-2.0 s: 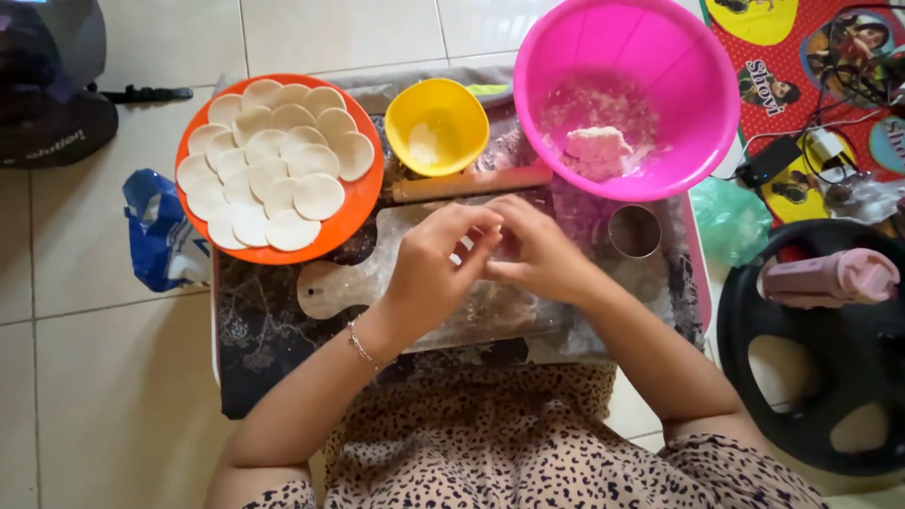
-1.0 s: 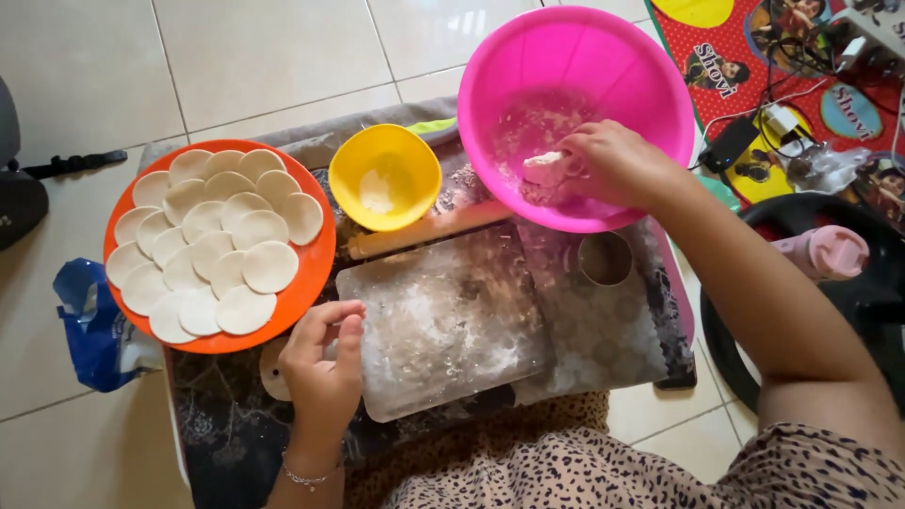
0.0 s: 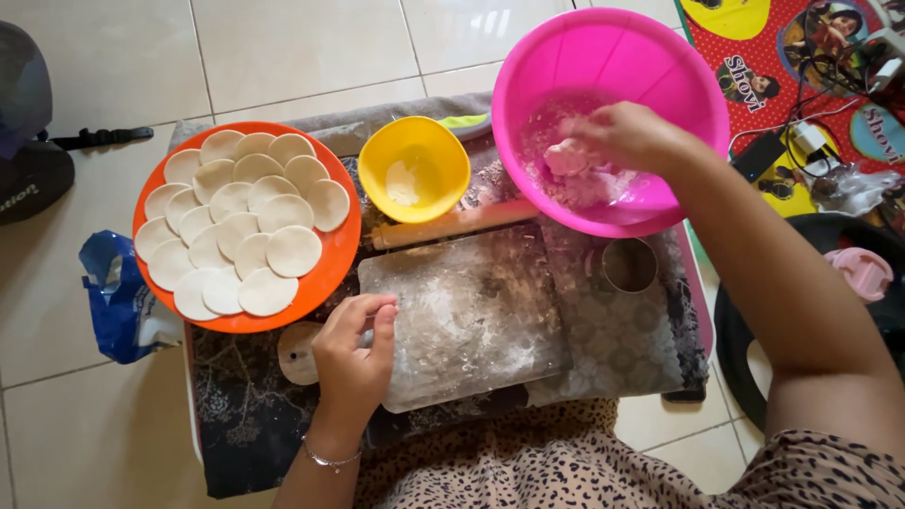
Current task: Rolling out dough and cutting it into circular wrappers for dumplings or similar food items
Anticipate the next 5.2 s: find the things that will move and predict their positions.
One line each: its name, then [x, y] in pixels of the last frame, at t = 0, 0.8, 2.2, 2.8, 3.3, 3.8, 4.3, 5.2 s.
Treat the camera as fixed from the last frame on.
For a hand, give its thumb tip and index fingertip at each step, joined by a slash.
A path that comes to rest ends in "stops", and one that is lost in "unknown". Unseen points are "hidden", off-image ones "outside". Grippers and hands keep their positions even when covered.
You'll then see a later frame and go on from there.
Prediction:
large lump of white dough: [568, 157] hidden [561, 159] [560, 160] [581, 152] [555, 116] [562, 133] [573, 129]
right hand: [567, 128]/[576, 147] [532, 113]/[581, 147] [558, 122]/[596, 148] [540, 109]/[592, 127] [585, 130]/[599, 135] [586, 120]/[582, 86] [587, 141]/[590, 146] [604, 148]/[607, 155]

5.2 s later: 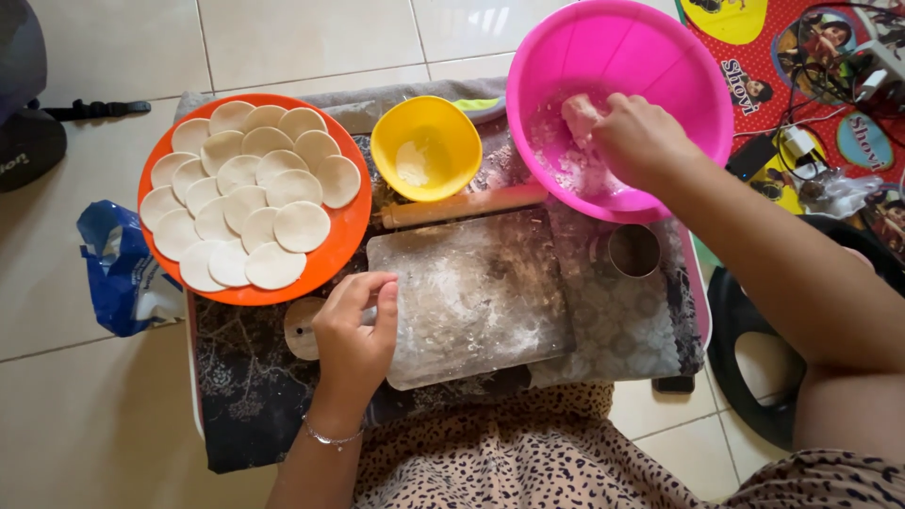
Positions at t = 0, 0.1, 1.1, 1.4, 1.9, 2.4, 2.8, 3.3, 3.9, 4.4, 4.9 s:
small piece of white dough: hidden hidden hidden hidden hidden hidden [413, 266] hidden hidden hidden [462, 227]
left hand: [394, 288]/[392, 278] [393, 282]/[395, 276] [397, 283]/[394, 273] [396, 283]/[394, 273] [392, 281]/[392, 273] [416, 272]/[431, 264] [388, 211]/[444, 214] [369, 207]/[384, 269] [381, 221]/[474, 224] [401, 211]/[445, 223] [409, 228]/[413, 199]
right hand: [611, 140]/[612, 148] [621, 146]/[618, 146] [594, 120]/[599, 130] [595, 131]/[598, 99] [623, 96]/[604, 112] [510, 205]/[500, 260] [425, 283]/[406, 246] [413, 301]/[418, 256] [424, 305]/[422, 249] [537, 191]/[512, 257] [460, 234]/[451, 208]

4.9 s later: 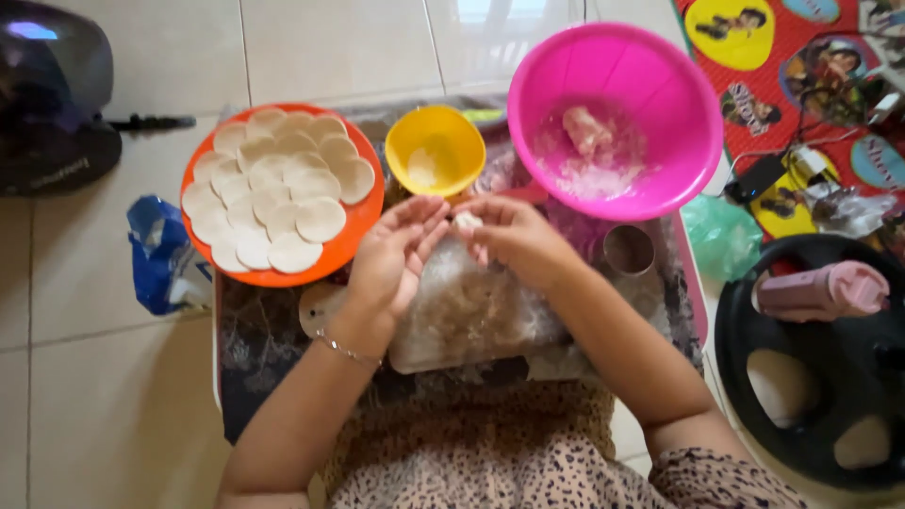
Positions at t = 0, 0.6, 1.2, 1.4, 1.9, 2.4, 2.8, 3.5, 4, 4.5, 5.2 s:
small piece of white dough: [467, 223] [479, 188] [498, 192] [507, 191] [516, 212] [491, 232] hidden hidden hidden hidden hidden
left hand: [417, 224]/[421, 197] [485, 300]/[499, 317] [421, 217]/[436, 218] [399, 200]/[428, 212] [394, 207]/[419, 224] [409, 212]/[432, 228] [403, 209]/[430, 226] stops
right hand: [465, 229]/[457, 206] [493, 180]/[474, 167] [489, 184]/[485, 178] [494, 178]/[490, 177] [526, 151]/[509, 214] [475, 192]/[477, 224] [483, 181]/[491, 217] [473, 209]/[461, 198] [508, 173]/[510, 231] [484, 190]/[492, 248] [476, 193]/[472, 209]

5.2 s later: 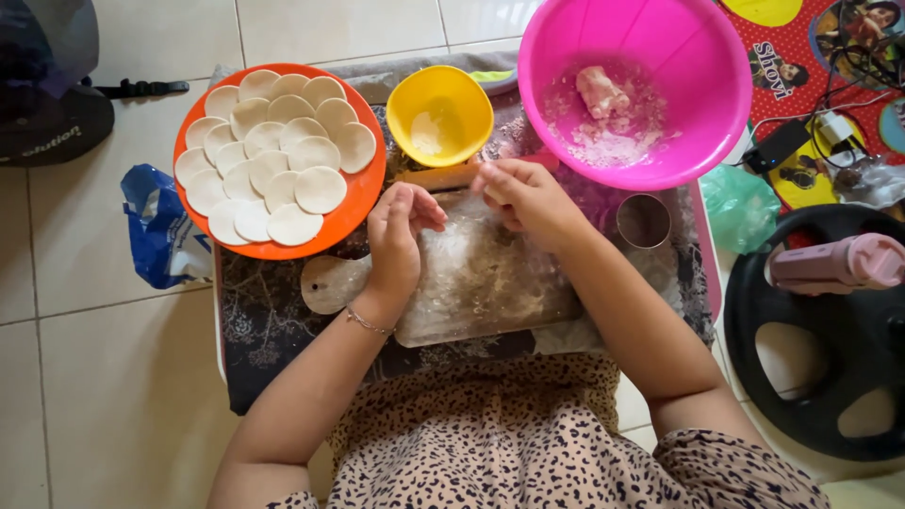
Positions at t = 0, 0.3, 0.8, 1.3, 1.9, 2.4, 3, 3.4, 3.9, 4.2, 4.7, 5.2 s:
right hand: [484, 170]/[480, 187] [496, 158]/[510, 212] [484, 168]/[500, 215] [519, 151]/[503, 201] [520, 149]/[510, 215] [485, 174]/[474, 180] [489, 167]/[482, 175] [500, 152]/[493, 199] [515, 149]/[504, 191] [492, 169]/[482, 168] [467, 191]/[481, 208] [551, 137]/[540, 204]

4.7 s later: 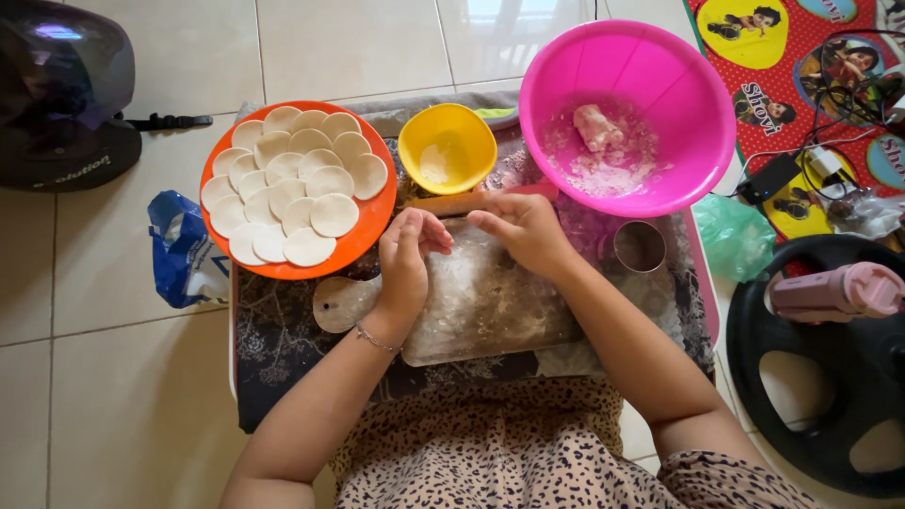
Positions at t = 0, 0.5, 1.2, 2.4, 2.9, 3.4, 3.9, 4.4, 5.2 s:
right hand: [473, 213]/[486, 230] [551, 165]/[542, 227] [520, 170]/[503, 219] [517, 169]/[521, 235] [501, 187]/[481, 204] [530, 165]/[518, 229] [493, 186]/[491, 226] [522, 167]/[521, 233] [491, 193]/[493, 226]

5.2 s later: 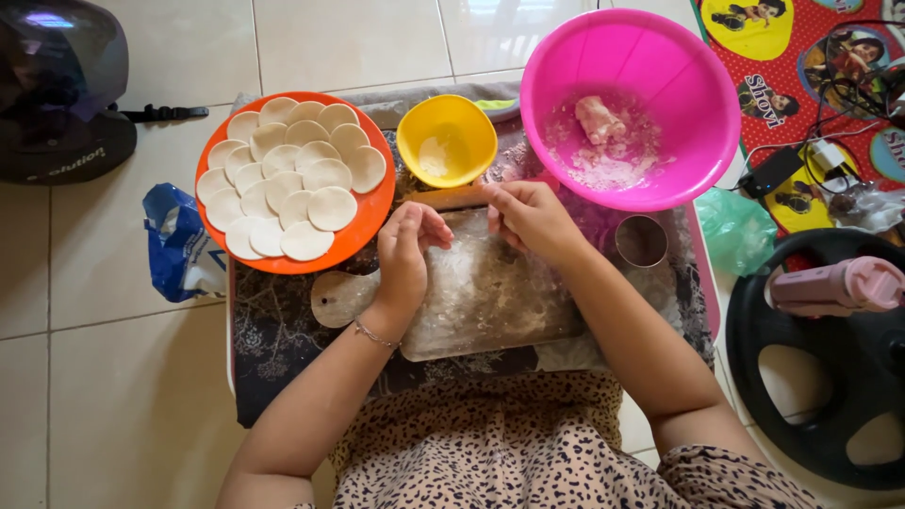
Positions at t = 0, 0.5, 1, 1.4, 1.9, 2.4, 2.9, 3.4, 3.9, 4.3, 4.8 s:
right hand: [490, 187]/[492, 221] [527, 156]/[523, 222] [498, 191]/[494, 195] [518, 157]/[509, 212] [515, 176]/[503, 216] [484, 187]/[497, 220] [481, 198]/[490, 209] [479, 205]/[476, 195] [479, 202]/[485, 213] [478, 194]/[483, 222] [526, 162]/[529, 226]

